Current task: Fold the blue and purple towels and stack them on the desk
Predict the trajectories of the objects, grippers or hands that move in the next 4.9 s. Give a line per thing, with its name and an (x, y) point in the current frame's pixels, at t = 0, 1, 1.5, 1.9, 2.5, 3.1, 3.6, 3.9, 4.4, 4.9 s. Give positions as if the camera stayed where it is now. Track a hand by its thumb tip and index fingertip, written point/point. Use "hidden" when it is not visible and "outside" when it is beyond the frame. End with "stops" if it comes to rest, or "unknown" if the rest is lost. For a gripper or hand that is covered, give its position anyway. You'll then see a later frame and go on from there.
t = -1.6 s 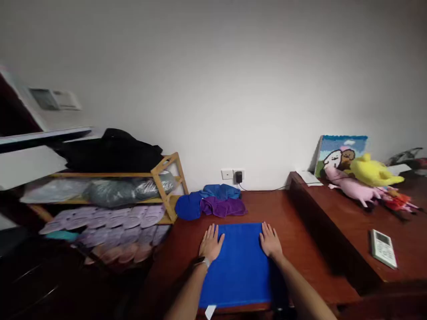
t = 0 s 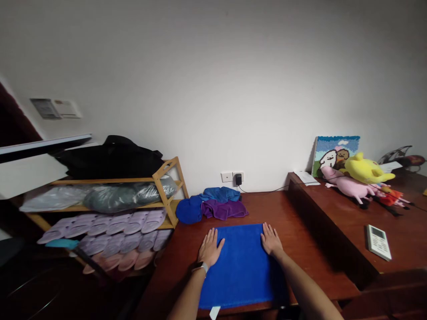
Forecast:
left hand: (224, 240)/(217, 230) (265, 248)/(259, 234) (226, 248)/(217, 237) (226, 247)/(218, 236) (273, 259)/(268, 243) (229, 261)/(220, 247) (230, 261)/(221, 246) (229, 261)/(220, 246) (271, 265)/(267, 248) (229, 270)/(222, 253)
right hand: (262, 234)/(264, 224) (264, 245)/(266, 233) (264, 244)/(267, 232) (266, 250)/(268, 238) (267, 255)/(267, 241) (266, 252)/(269, 240) (266, 260)/(270, 247) (267, 260)/(270, 247) (267, 262)/(267, 248) (267, 260)/(270, 246)

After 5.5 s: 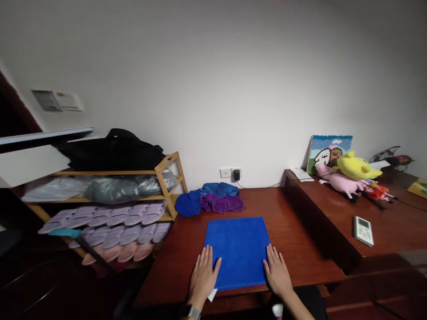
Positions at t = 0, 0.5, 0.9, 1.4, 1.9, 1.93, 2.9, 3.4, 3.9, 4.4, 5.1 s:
left hand: (220, 260)/(212, 245) (226, 251)/(217, 239) (267, 261)/(265, 244) (220, 261)/(211, 247) (220, 261)/(212, 247) (220, 261)/(212, 247) (261, 242)/(257, 230) unknown
right hand: (264, 260)/(267, 247) (264, 260)/(267, 246) (266, 262)/(266, 248) (264, 261)/(267, 247) (261, 240)/(263, 231) (261, 240)/(263, 230) (262, 242)/(264, 231) (261, 241)/(264, 231) (258, 230)/(261, 222) stops

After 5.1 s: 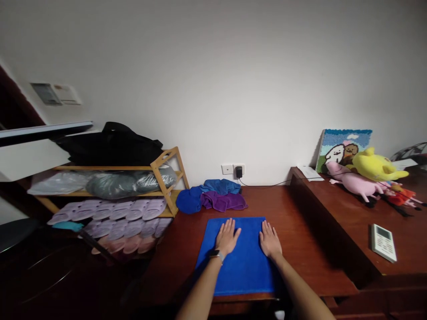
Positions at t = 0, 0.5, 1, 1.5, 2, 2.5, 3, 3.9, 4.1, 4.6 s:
left hand: (239, 229)/(235, 220) (225, 228)/(219, 219) (225, 228)/(219, 219) (249, 227)/(244, 215) (247, 227)/(243, 217) (223, 226)/(220, 216) (218, 223)/(213, 217) (245, 230)/(242, 219) (223, 226)/(217, 218) (222, 227)/(216, 218)

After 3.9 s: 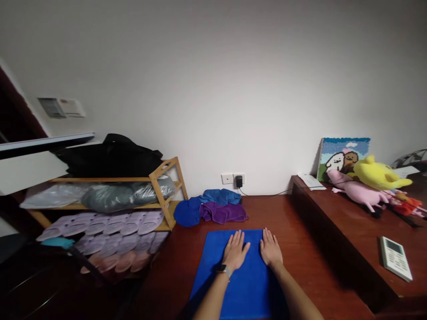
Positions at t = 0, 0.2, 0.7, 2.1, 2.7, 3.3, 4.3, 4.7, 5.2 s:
left hand: (247, 245)/(243, 233) (223, 241)/(217, 231) (222, 241)/(216, 232) (237, 253)/(230, 240) (226, 254)/(219, 241) (246, 258)/(241, 241) (220, 271)/(213, 254) (221, 268)/(213, 251) (266, 284)/(263, 261)
right hand: (262, 241)/(264, 231) (261, 240)/(264, 230) (259, 243)/(264, 234) (263, 251)/(267, 239) (264, 259)/(267, 246) (265, 263)/(268, 249) (268, 279)/(271, 262) stops

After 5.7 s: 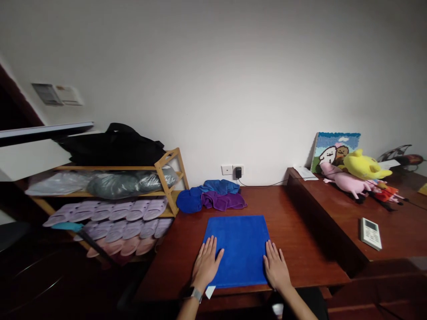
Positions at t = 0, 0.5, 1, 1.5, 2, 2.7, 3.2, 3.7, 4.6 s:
left hand: (222, 252)/(216, 236) (222, 252)/(216, 237) (228, 243)/(221, 229) (244, 234)/(240, 222) (225, 231)/(220, 220) (224, 230)/(219, 221) (259, 228)/(256, 220) unknown
right hand: (264, 256)/(266, 243) (259, 231)/(262, 223) (259, 232)/(262, 223) (260, 233)/(262, 223) (260, 231)/(262, 223) (258, 225)/(261, 217) stops

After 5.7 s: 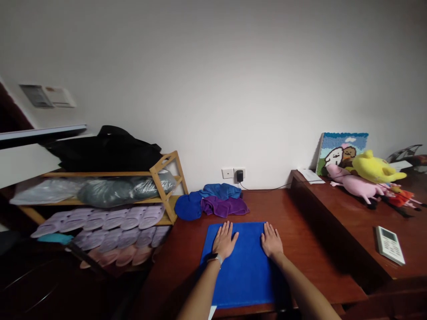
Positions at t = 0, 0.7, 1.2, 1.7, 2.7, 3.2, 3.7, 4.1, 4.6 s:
left hand: (238, 233)/(232, 223) (238, 232)/(232, 222) (249, 231)/(244, 219) (240, 235)/(237, 223) (234, 236)/(231, 222) (227, 246)/(222, 232) (224, 248)/(219, 233) (224, 247)/(219, 233) (250, 247)/(247, 232)
right hand: (263, 233)/(265, 224) (260, 231)/(264, 221) (260, 231)/(264, 221) (260, 231)/(264, 222) (260, 231)/(264, 222) (261, 231)/(265, 222) (263, 230)/(266, 222) (264, 243)/(267, 231) (264, 243)/(267, 231)

